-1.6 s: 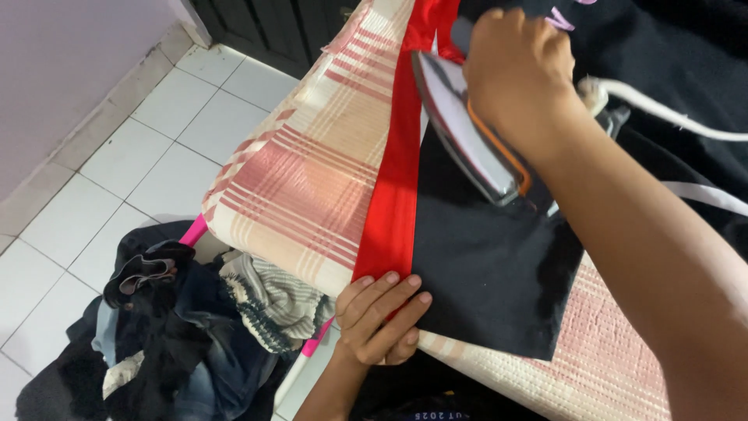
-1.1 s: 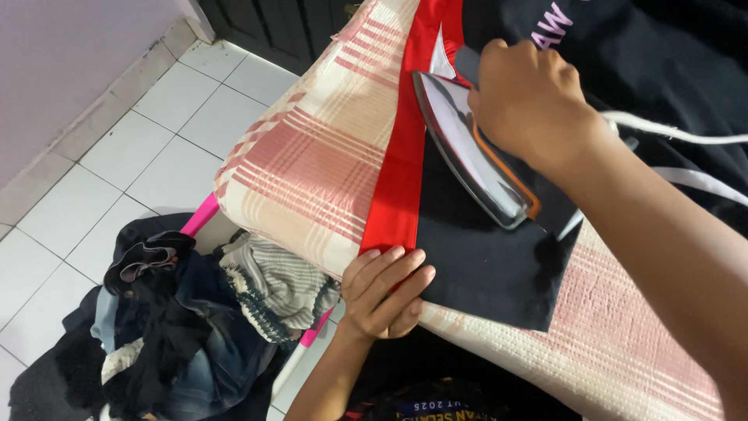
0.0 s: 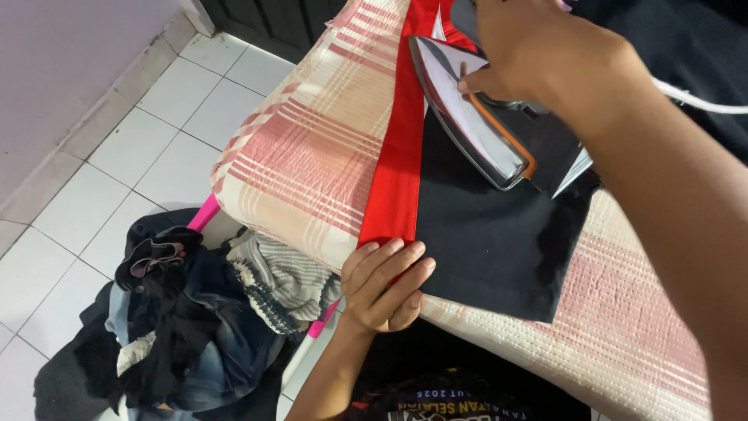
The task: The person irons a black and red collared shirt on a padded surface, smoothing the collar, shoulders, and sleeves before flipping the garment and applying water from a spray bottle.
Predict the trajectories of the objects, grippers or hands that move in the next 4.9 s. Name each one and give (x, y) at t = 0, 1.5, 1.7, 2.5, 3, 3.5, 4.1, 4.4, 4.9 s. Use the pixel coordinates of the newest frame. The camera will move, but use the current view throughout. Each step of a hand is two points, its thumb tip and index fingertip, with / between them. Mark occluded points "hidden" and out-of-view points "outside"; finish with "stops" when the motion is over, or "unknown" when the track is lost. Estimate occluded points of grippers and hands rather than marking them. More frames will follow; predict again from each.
silver and gray electric iron with orange trim: (493, 117) (492, 107) (487, 106) (482, 98) (496, 155) (485, 218) (667, 315) outside outside
left hand: (415, 299)/(432, 264) (415, 296)/(432, 263) (415, 291)/(431, 259) (413, 287)/(429, 255) (415, 296)/(429, 264) (348, 288)/(344, 271) (435, 271)/(431, 241) (572, 303)/(581, 260) (572, 302)/(585, 246)
right hand: (462, 92)/(486, 19) (465, 82)/(489, 0) (458, 92)/(485, 5) (456, 81)/(481, 27) (519, 100)/(513, 90) (492, 205)/(480, 178) (646, 298)/(626, 255) unknown

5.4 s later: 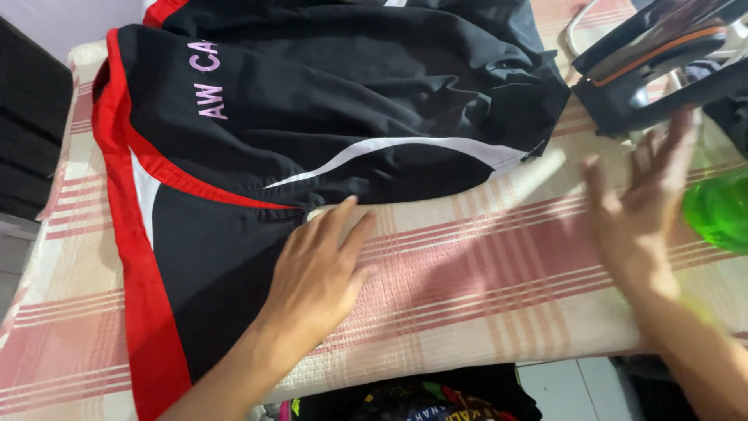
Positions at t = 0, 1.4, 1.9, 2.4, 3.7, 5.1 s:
black and red collared shirt: (327, 88) (303, 108) (294, 212) (318, 225) (278, 196) (327, 200)
left hand: (372, 268)/(372, 213) (94, 289)/(89, 293) outside outside (449, 37)/(416, 1) (467, 100)/(468, 84)
right hand: (586, 164)/(681, 105) (429, 209)/(407, 190) (460, 347)/(447, 340) (459, 403)/(452, 381) (603, 256)/(639, 254) (549, 245)/(550, 206)

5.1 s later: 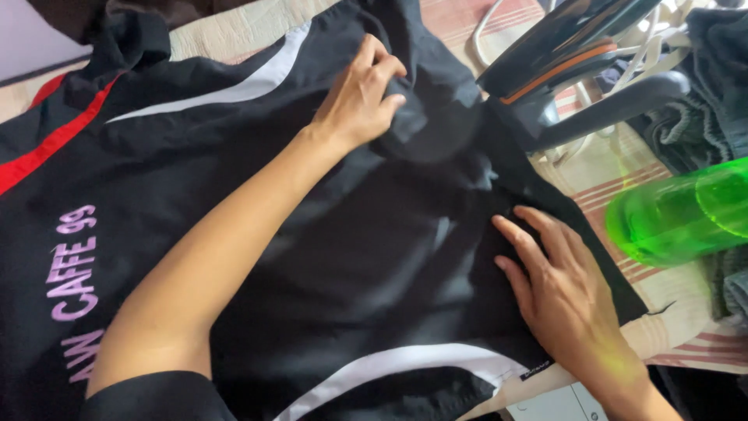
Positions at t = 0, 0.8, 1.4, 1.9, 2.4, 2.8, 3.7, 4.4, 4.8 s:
black and red collared shirt: (263, 234) (235, 245) (296, 209) (311, 201) (258, 219) (258, 219) (237, 240) (242, 245) (236, 268)
left hand: (402, 100)/(400, 83) (214, 336)/(213, 314) (84, 159)/(47, 172) unknown
right hand: (500, 259)/(497, 218) (353, 325)/(327, 298) (322, 63)/(292, 28) (337, 23)/(330, 21) (288, 131)/(263, 107) (318, 261)/(274, 227) (310, 271)/(273, 230) outside/(411, 418) outside

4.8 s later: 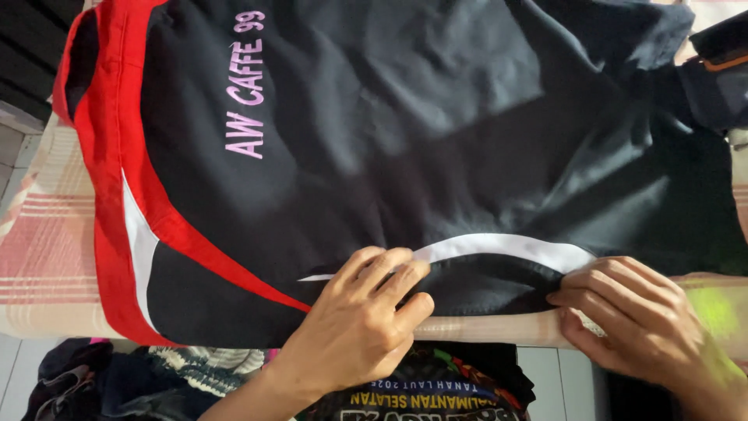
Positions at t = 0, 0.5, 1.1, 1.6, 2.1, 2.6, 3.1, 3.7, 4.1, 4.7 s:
black and red collared shirt: (392, 123) (380, 122) (386, 110) (388, 110) (345, 95) (352, 93) (351, 86) (362, 94) (363, 103) (363, 103)
left hand: (401, 310)/(408, 307) (416, 313)/(433, 307) (419, 316)/(443, 297) (418, 308)/(441, 288) (223, 176)/(184, 136) (66, 46)/(59, 96) (66, 59)/(64, 70) (65, 70)/(60, 85) (267, 113)/(236, 46) (276, 126)/(173, 32)
right hand: (558, 311)/(554, 300) (556, 169)/(568, 114) (594, 8)/outside (614, 2)/outside (319, 164)/(285, 124) (192, 211)/(143, 170) (181, 202)/(132, 161) (249, 113)/(239, 52) (319, 27)/outside (257, 13)/outside

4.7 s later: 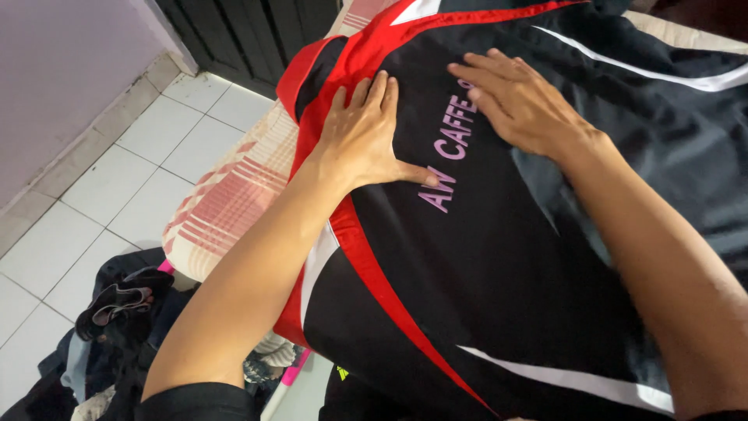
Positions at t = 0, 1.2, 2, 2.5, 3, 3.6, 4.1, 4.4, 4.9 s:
silver and gray electric iron with orange trim: outside outside outside (732, 277) (514, 236) (411, 240) (436, 267) (435, 263) (435, 255)
black and red collared shirt: (543, 199) (543, 199) (543, 199) (543, 199) (543, 199) (477, 152) (481, 173) (476, 177) (470, 178)
left hand: (438, 185)/(391, 77) (431, 203)/(452, 154) (571, 395)/(624, 332) (490, 402)/(519, 339) (261, 236)/(200, 210) (233, 245)/(223, 250) (233, 239)/(225, 245) (240, 231)/(224, 237) (228, 266)/(209, 233)
right hand: (473, 92)/(450, 68) (600, 220)/(603, 173) outside unknown

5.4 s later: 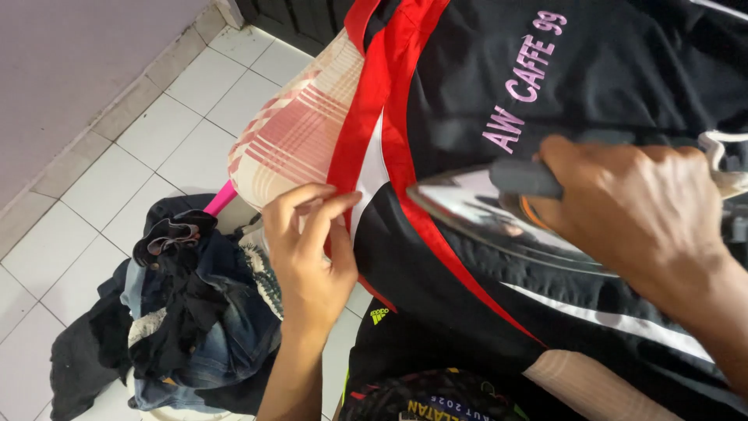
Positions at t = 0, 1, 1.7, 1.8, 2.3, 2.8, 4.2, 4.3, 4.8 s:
silver and gray electric iron with orange trim: (526, 214) (471, 138) (460, 139) (461, 142) (454, 134) (443, 154) (471, 194) (476, 202) (497, 157)
black and red collared shirt: (608, 134) (619, 172) (617, 147) (623, 147) (623, 144) (620, 140) (611, 147) (614, 141) (623, 144)
left hand: (325, 207)/(357, 195) (345, 197)/(359, 189) (327, 176)/(318, 152) (319, 178)/(315, 156) (310, 180)/(313, 173) (333, 239)/(318, 255) (308, 233)/(301, 242) (308, 234)/(299, 242) (325, 230)/(344, 226)
right hand: (518, 177)/(574, 181) (456, 98)/(492, 83) (443, 97)/(469, 94) (434, 106)/(473, 94) (428, 106)/(466, 92) (421, 137)/(453, 106) (443, 170)/(488, 154) (470, 198)/(487, 162) (482, 118)/(513, 105)

